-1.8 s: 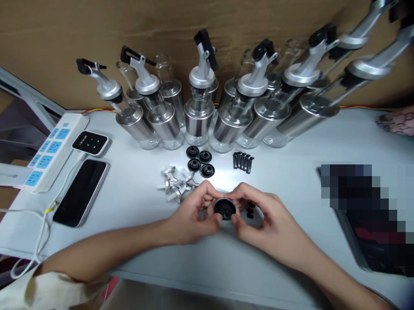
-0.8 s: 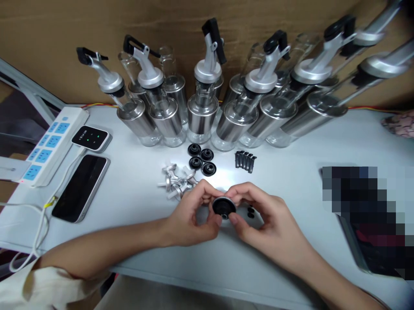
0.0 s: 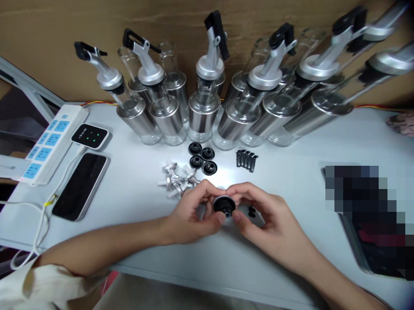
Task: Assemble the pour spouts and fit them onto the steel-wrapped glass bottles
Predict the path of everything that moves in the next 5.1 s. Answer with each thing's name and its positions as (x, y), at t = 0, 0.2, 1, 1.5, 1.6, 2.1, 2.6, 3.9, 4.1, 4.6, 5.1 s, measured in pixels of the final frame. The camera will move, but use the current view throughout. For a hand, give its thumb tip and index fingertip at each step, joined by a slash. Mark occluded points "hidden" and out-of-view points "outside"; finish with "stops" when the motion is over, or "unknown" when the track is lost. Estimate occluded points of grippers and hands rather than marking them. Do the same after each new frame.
silver pour spout with black stopper: (224, 205) (224, 205) (223, 212) (229, 195) (226, 194) (217, 196) (214, 195) (217, 198) (217, 199) (218, 200) (218, 202)
black plastic spout lever: (253, 163) (253, 163) (253, 163) (253, 163) (253, 163) (253, 163) (257, 171) (238, 183) (233, 186) stops
left hand: (229, 218)/(223, 200) (229, 215)/(224, 199) (219, 223)/(222, 213) (234, 221)/(236, 192) (233, 217)/(233, 191) (222, 214)/(228, 196) (216, 210)/(224, 201) (216, 215)/(227, 179) (216, 215)/(227, 183) (216, 215)/(229, 181) (219, 216)/(231, 179)
right hand: (233, 210)/(226, 199) (231, 212)/(223, 202) (231, 224)/(236, 218) (234, 209)/(235, 198) (232, 207)/(234, 197) (252, 183)/(243, 179) (258, 180)/(261, 188) (245, 192)/(252, 203) (240, 195)/(245, 205) (236, 197)/(237, 203) (236, 197)/(236, 197)

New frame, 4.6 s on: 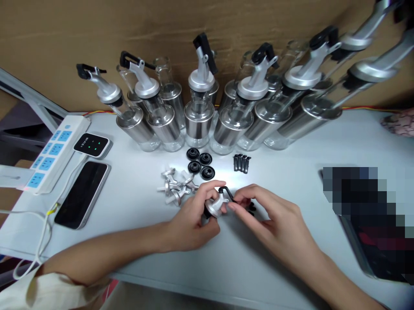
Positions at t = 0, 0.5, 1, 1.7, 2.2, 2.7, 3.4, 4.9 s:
silver pour spout with black stopper: (215, 205) (216, 207) (214, 205) (214, 209) (216, 210) (225, 215) (267, 207) (294, 232)
black plastic spout lever: (227, 192) (227, 193) (226, 194) (225, 197) (228, 199) (232, 206) (277, 198) (331, 236)
left hand: (214, 221)/(226, 186) (217, 221)/(228, 184) (221, 217)/(228, 186) (223, 223)/(225, 187) (225, 224)/(230, 188) (225, 230)/(233, 186) (227, 216)/(231, 188) (225, 214)/(234, 209)
right hand: (233, 202)/(234, 207) (233, 202)/(233, 202) (232, 207)/(227, 210) (226, 211)/(224, 210) (231, 207)/(230, 215) (233, 219)/(220, 213) (275, 184)/(270, 218) (289, 190)/(264, 211)

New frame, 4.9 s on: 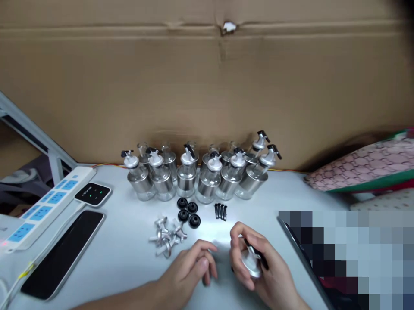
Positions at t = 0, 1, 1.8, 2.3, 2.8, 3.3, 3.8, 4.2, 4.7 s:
silver pour spout with black stopper: (251, 263) (253, 139) (238, 170) (223, 200) (224, 177) (210, 190) (189, 187) (191, 189) (189, 192)
black plastic spout lever: (259, 255) hidden hidden (215, 198) (241, 173) (210, 171) (191, 170) (190, 175) (192, 178)
steel-wrapped glass bottle: (226, 160) (227, 157) (214, 201) (204, 236) (211, 247) (209, 247) (196, 240) (196, 242) (196, 244)
left hand: (208, 256)/(218, 256) (213, 264)/(218, 255) (213, 265)/(207, 235) (216, 292)/(209, 235) (215, 300)/(218, 262) (214, 296)/(214, 259) (206, 277)/(207, 254) (206, 281)/(207, 262) (206, 287)/(208, 269)
right hand: (243, 229)/(233, 250) (231, 142)/(234, 139) unknown

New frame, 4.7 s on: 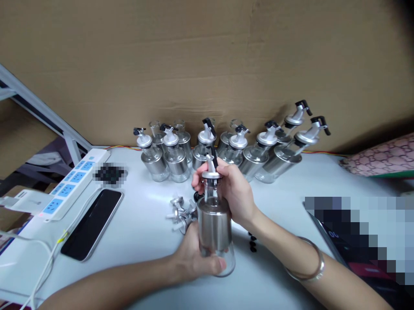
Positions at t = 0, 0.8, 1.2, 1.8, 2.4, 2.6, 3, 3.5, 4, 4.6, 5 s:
silver pour spout with black stopper: (212, 172) (212, 173) (216, 177) (337, 121) (267, 132) (267, 130) (267, 127) (267, 122) stops
black plastic spout lever: (214, 157) (216, 158) (216, 164) (373, 94) hidden hidden hidden (272, 111) stops
steel-wrapped glass bottle: (215, 226) (216, 228) (219, 235) (282, 162) (253, 154) (255, 145) stops
silver pour spout body: hidden hidden hidden hidden hidden hidden hidden (192, 214) (197, 214) (228, 214) (228, 220)
left hand: (230, 268)/(227, 249) (232, 268)/(224, 249) (239, 280)/(230, 248) (234, 242)/(233, 230) (234, 241)/(234, 233) (234, 241)/(235, 234) (232, 243)/(235, 237) (230, 247)/(234, 253) (228, 246)/(233, 252) (225, 226)/(230, 234) (226, 226)/(229, 237)
right hand: (213, 167)/(201, 173) (204, 170)/(208, 153) (191, 181)/(205, 163) (295, 114)/(328, 98) (249, 130)/(260, 123) (247, 134)/(258, 125) (229, 154)/(234, 129) (205, 208)/(199, 214) (204, 209)/(204, 215) (228, 211)/(222, 209) (228, 211)/(221, 213)

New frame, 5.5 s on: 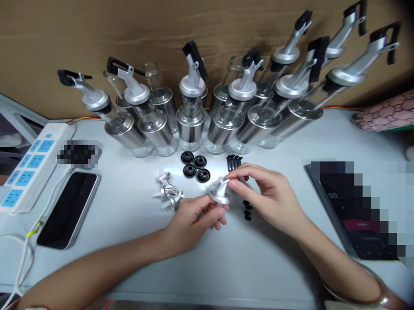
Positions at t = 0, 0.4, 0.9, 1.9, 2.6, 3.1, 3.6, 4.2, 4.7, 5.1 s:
small black nozzle cap: (246, 202) (246, 202) (241, 196) (229, 195) (235, 179) (235, 181) (233, 181) stops
left hand: (223, 208)/(227, 212) (220, 204)/(225, 211) (221, 202)/(223, 209) (221, 203)/(222, 208) (224, 210)/(221, 214) (223, 211)/(219, 218) (222, 210)/(219, 218) (221, 209)/(217, 221) (219, 207)/(214, 226) (219, 208)/(213, 227)
right hand: (228, 180)/(224, 182) (240, 190)/(236, 193) (237, 195)/(237, 198) (227, 196)/(223, 198) (237, 181)/(236, 178) (235, 184)/(235, 180) (233, 180)/(232, 180) (235, 181)/(231, 181) stops

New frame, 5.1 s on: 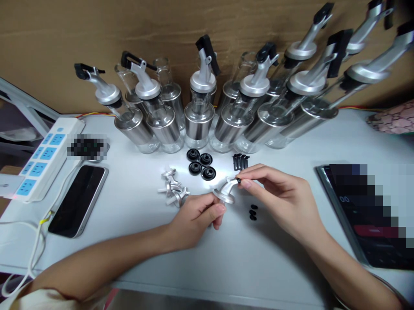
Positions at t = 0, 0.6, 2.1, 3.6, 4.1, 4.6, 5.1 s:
silver pour spout body: (224, 192) (226, 192) (267, 181) (235, 190) (233, 194) (227, 192) (220, 192)
black ribbed rubber stopper: (195, 168) (195, 168) hidden (226, 198) (225, 203) (222, 203) (217, 203)
left hand: (225, 205)/(218, 224) (227, 207)/(219, 224) (206, 183)/(205, 186) (220, 209)/(217, 199) (220, 213)/(226, 182) (219, 215)/(225, 190) (219, 215)/(220, 192)
right hand: (239, 181)/(238, 183) (239, 184)/(236, 180) (276, 172)/(270, 171) (238, 184)/(235, 181) (236, 187)/(230, 182) (233, 190)/(226, 181) (229, 207)/(227, 195)

